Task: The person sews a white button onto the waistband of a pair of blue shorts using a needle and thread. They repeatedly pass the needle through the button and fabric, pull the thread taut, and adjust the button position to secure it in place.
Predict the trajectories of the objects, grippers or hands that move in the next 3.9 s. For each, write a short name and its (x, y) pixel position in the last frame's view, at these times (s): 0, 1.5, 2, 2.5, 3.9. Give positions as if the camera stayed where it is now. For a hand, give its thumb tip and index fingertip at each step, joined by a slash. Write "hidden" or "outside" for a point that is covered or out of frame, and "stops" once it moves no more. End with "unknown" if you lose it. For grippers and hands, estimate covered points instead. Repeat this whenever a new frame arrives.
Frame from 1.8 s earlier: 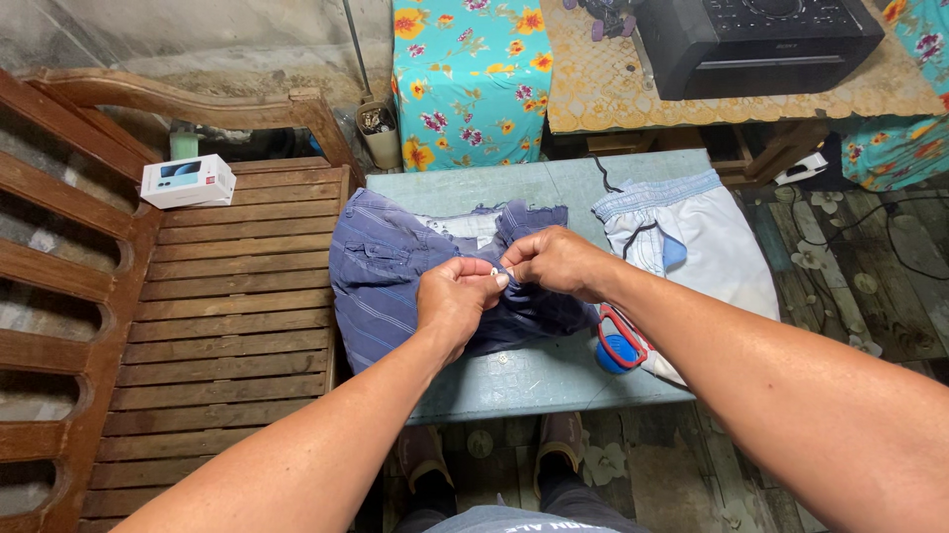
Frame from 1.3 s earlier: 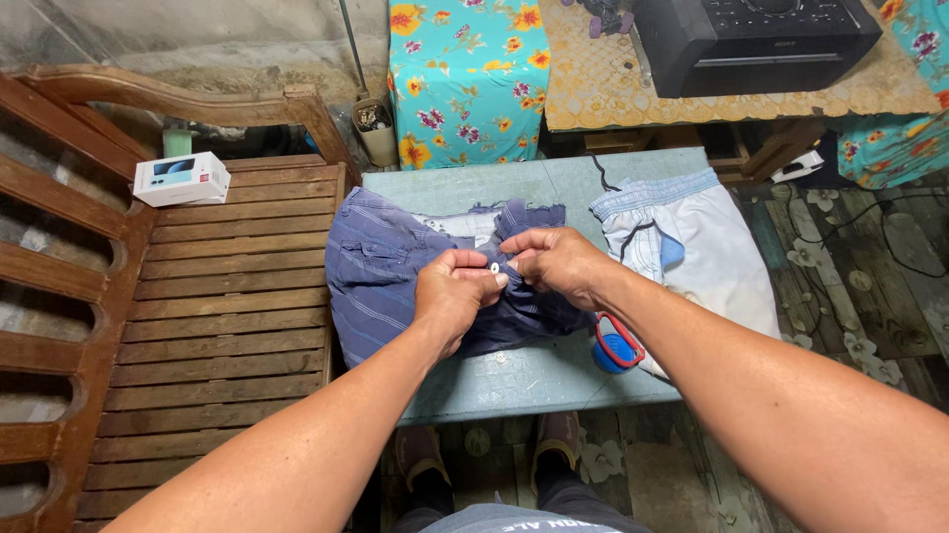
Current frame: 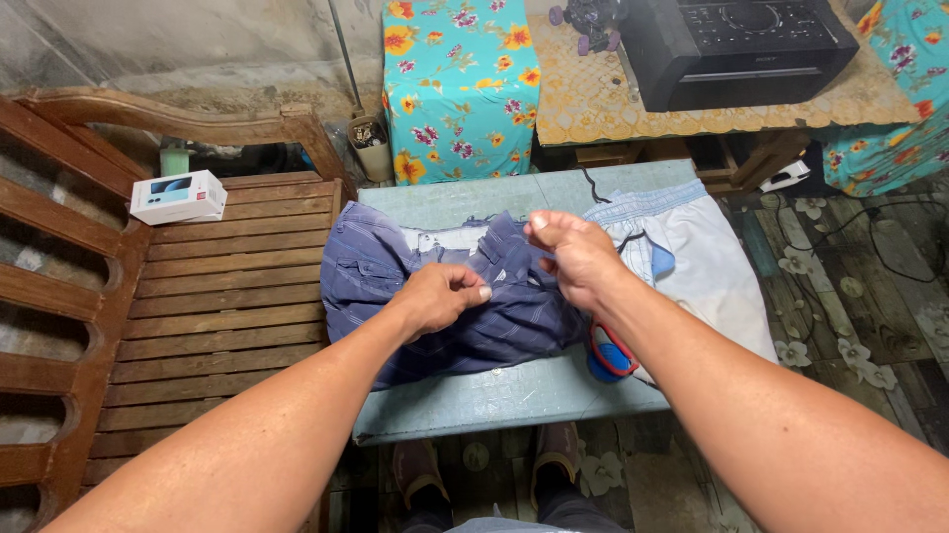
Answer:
sewing needle with thread: (526, 222) (538, 281) (498, 284) hidden (512, 285)
right hand: (535, 218)/(530, 223) (550, 286)/(554, 285) (501, 285)/(507, 283) (533, 287)/(536, 247) (519, 285)/(523, 285)

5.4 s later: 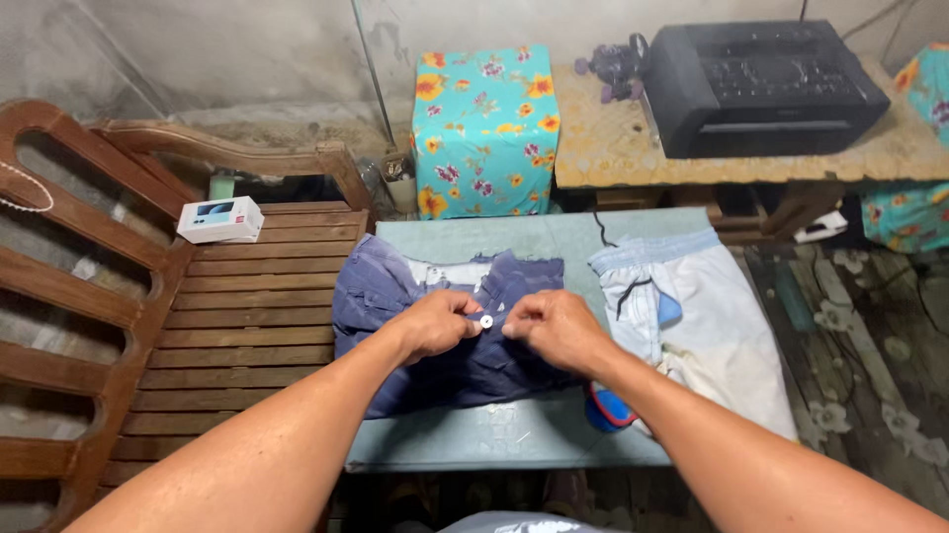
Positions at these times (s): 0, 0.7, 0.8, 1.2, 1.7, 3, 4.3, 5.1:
sewing needle with thread: (503, 326) (493, 318) (494, 318) (496, 318) (495, 318) hidden (495, 302) (504, 302)
left hand: (478, 331)/(483, 328) (480, 332)/(488, 326) (480, 332)/(489, 326) (483, 330)/(490, 326) (481, 326)/(482, 321) (480, 307)/(483, 303) (481, 327)/(482, 320) (491, 329)/(485, 320)
right hand: (511, 330)/(514, 326) (501, 315)/(507, 322) (498, 314)/(507, 317) (501, 319)/(510, 323) (501, 324)/(505, 325) (496, 316)/(508, 330) (499, 302)/(498, 319) (506, 298)/(504, 312)

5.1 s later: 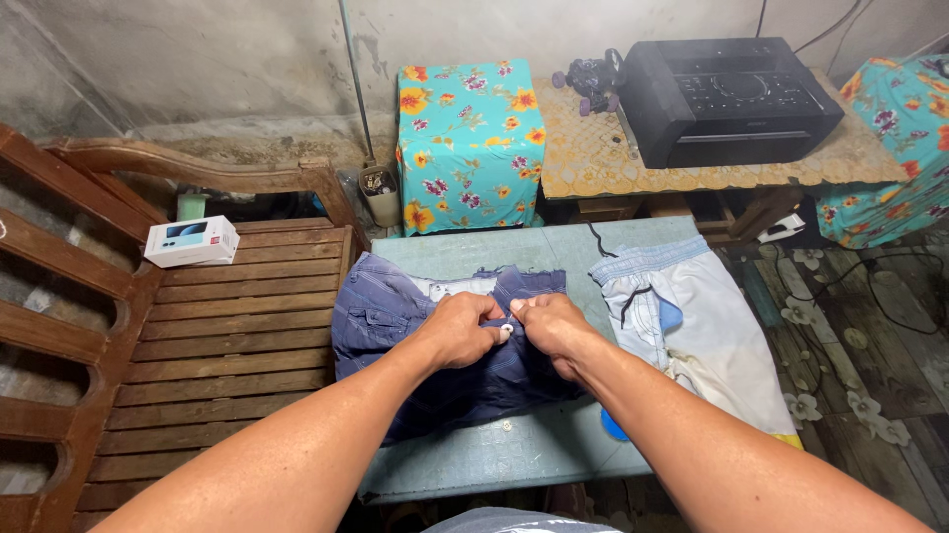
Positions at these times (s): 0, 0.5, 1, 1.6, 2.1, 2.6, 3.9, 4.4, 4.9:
sewing needle with thread: (512, 308) (506, 312) (529, 298) (597, 264) (515, 311) (537, 288) (546, 293) (524, 304) (546, 297)
right hand: (514, 303)/(512, 317) (511, 314)/(506, 316) (530, 290)/(524, 307) (604, 257)/(592, 267) (518, 316)/(515, 296) (539, 290)/(537, 293) (552, 300)/(549, 279) (528, 303)/(533, 309) (550, 298)/(552, 303)

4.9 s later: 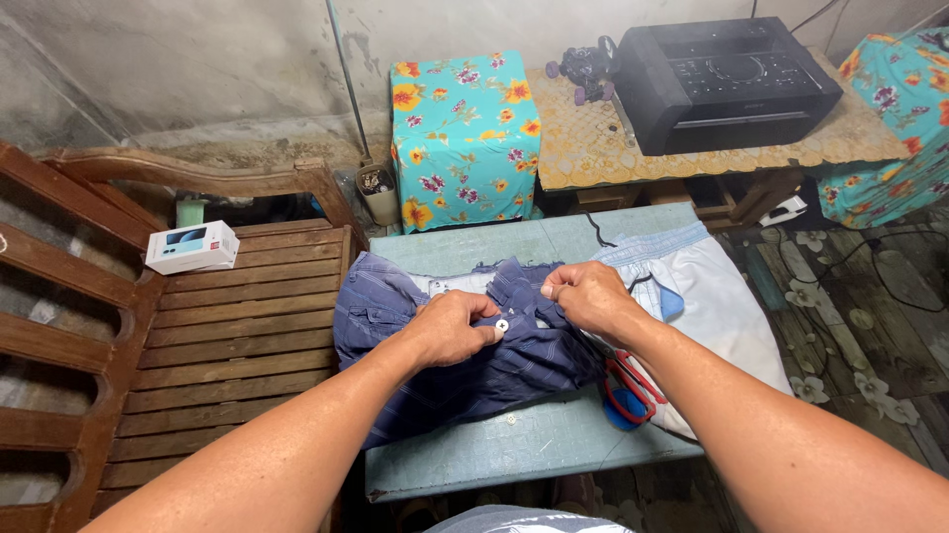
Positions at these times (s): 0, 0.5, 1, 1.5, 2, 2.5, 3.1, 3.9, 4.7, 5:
sewing needle with thread: (543, 290) (532, 286) (514, 306) (497, 318) (504, 341) (509, 330) (500, 325) (504, 336) stops
left hand: (500, 335)/(499, 326) (503, 339)/(502, 331) (503, 347)/(500, 332) (494, 341)/(475, 327) (487, 341)/(491, 343) (491, 336)/(476, 327) (494, 337)/(481, 326) (508, 347)/(494, 327) stops
right hand: (547, 291)/(549, 296) (536, 286)/(537, 274) (516, 293)/(518, 280) (502, 316)/(509, 319) (509, 334)/(514, 341) (512, 324)/(523, 332) (521, 336)/(517, 332) (508, 337)/(508, 345) stops

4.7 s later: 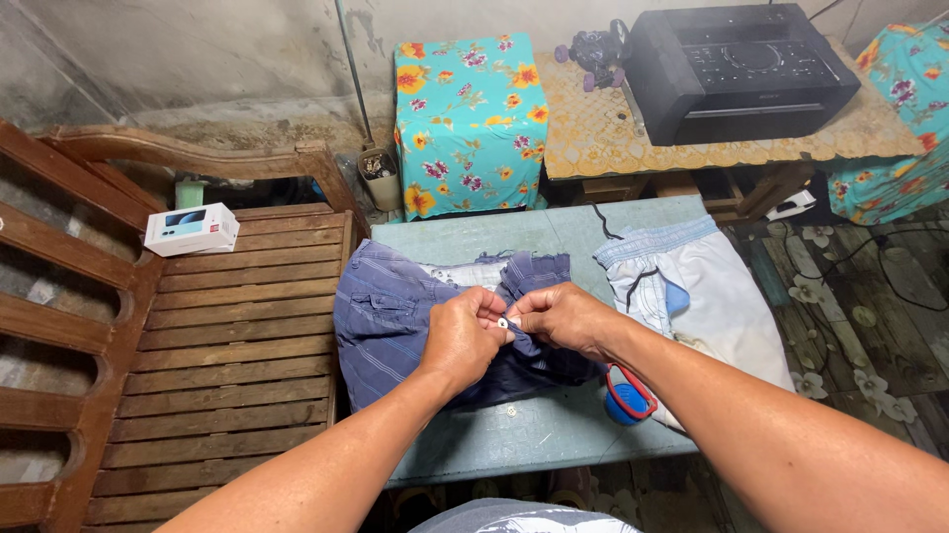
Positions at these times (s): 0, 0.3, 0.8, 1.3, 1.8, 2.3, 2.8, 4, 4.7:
white button: (503, 323) (505, 321) (503, 323) (505, 324) (505, 322) (510, 318) (507, 303) (507, 292) (503, 304)
sewing needle with thread: (510, 318) (512, 316) (512, 320) (511, 318) (511, 336) (518, 316) (509, 308) (510, 300) (579, 219)
left hand: (511, 335)/(502, 312) (510, 333)/(503, 311) (510, 333)/(505, 312) (507, 336)/(500, 304) (495, 331)/(501, 308) (495, 328)/(499, 320) (499, 314)/(503, 310) (498, 302)/(505, 302) (497, 312)/(500, 313)
right hand: (513, 322)/(510, 326) (518, 321)/(513, 325) (517, 323)/(516, 330) (515, 321)/(520, 312) (515, 342)/(502, 304) (525, 320)/(523, 299) (512, 312)/(514, 297) (515, 303)/(515, 289) (582, 214)/(570, 225)

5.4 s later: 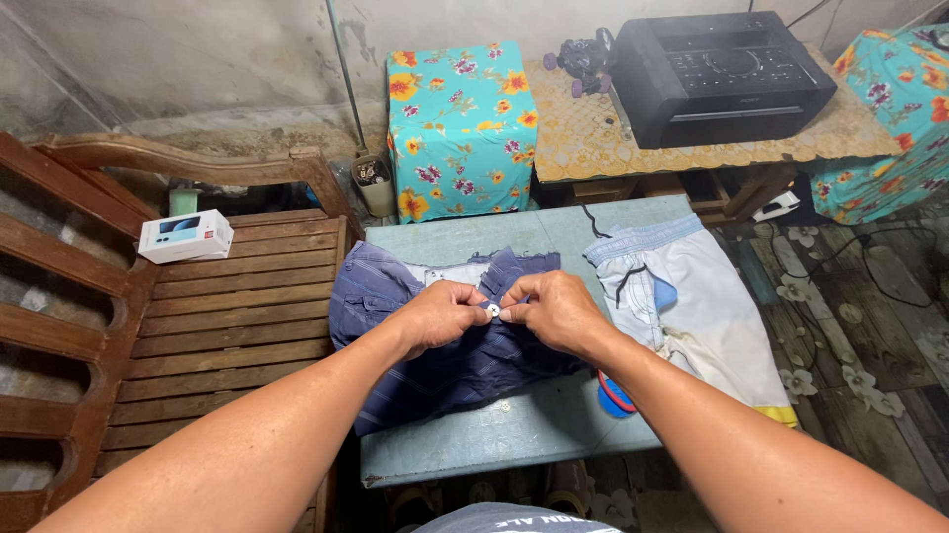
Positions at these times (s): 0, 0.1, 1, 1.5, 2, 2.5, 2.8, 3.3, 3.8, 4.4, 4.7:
sewing needle with thread: (501, 311) (501, 308) (501, 307) (559, 300) (500, 305) (518, 307) (495, 305) (534, 286) (503, 297) (512, 296) (504, 295)
right hand: (505, 317)/(507, 309) (509, 312)/(513, 309) (501, 316)/(505, 302) (561, 302)/(566, 287) (505, 311)/(513, 305) (522, 314)/(529, 287) (499, 310)/(505, 306) (534, 292)/(526, 284) (509, 299)/(514, 303) (520, 296)/(528, 299) (510, 296)/(519, 298)

